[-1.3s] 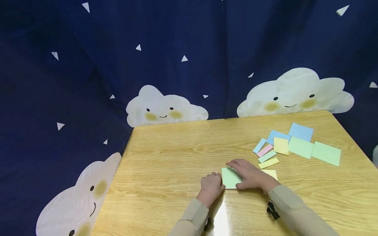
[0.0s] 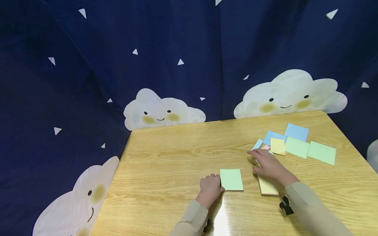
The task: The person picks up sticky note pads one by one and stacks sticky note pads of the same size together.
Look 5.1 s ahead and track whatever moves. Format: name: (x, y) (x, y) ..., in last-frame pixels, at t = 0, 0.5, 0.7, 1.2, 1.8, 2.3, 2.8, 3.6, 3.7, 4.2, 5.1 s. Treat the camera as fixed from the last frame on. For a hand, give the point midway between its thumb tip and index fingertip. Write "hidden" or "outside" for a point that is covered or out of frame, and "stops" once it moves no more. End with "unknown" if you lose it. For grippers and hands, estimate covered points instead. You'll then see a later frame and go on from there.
right hand: (252, 159) (282, 144) (289, 144) (287, 145) (278, 148) (275, 149) (276, 148) (282, 154) (281, 154) (278, 154) (278, 154)

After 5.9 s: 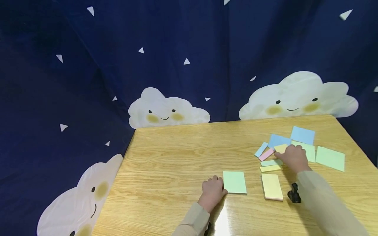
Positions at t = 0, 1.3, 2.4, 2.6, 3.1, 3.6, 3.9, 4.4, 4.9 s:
yellow rectangular sticky note pad: (283, 150) (289, 158) (293, 166) (291, 167) (282, 171) (275, 172) (273, 173) (271, 179) (270, 182)
right hand: (281, 157) (289, 164) (293, 172) (291, 173) (283, 177) (277, 178) (275, 178) stops

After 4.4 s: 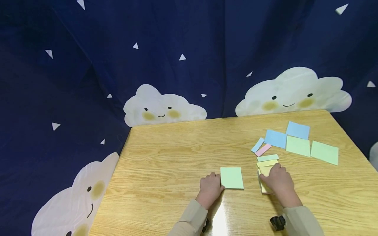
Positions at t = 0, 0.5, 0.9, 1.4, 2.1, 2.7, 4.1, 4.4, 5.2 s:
left hand: (223, 187) (223, 186) (223, 186) (231, 182) (265, 179) (266, 180) (233, 178) (233, 178) (223, 180)
right hand: (271, 173) (270, 174) (269, 176) (271, 175) (269, 181) (269, 181) (265, 178) (258, 174) (269, 156)

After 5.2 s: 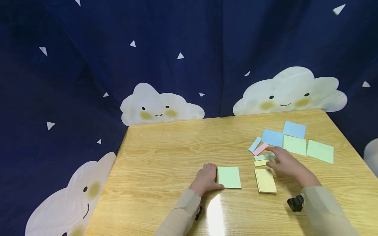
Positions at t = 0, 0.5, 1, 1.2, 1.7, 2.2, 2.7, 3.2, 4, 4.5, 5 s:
narrow yellow sticky note pad: (264, 163) (264, 163) (264, 163) (265, 164) (266, 164) (271, 165) (275, 167) (281, 165) (286, 171) (287, 175) (290, 178)
right hand: (267, 155) (268, 160) (267, 162) (268, 163) (270, 165) (275, 168) (280, 171) (287, 171) (291, 176) (291, 180) (293, 184)

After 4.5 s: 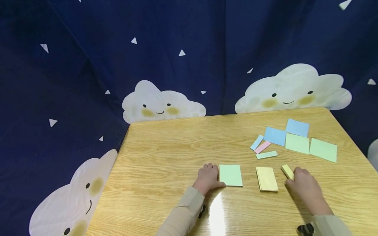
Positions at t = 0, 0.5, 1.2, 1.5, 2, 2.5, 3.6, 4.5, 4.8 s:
narrow yellow sticky note pad: (289, 174) (292, 177) (293, 178) stops
right hand: (293, 179) (295, 182) (296, 180) (297, 167) (286, 153) (270, 155) (265, 157) stops

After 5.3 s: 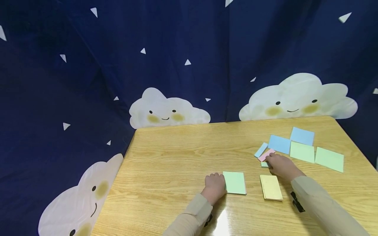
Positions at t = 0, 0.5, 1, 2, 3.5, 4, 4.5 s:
narrow green sticky note pad: (266, 165) (270, 164) (280, 163) (295, 169) (301, 185) stops
right hand: (270, 166) (273, 165) (284, 166) (298, 173) (301, 186) stops

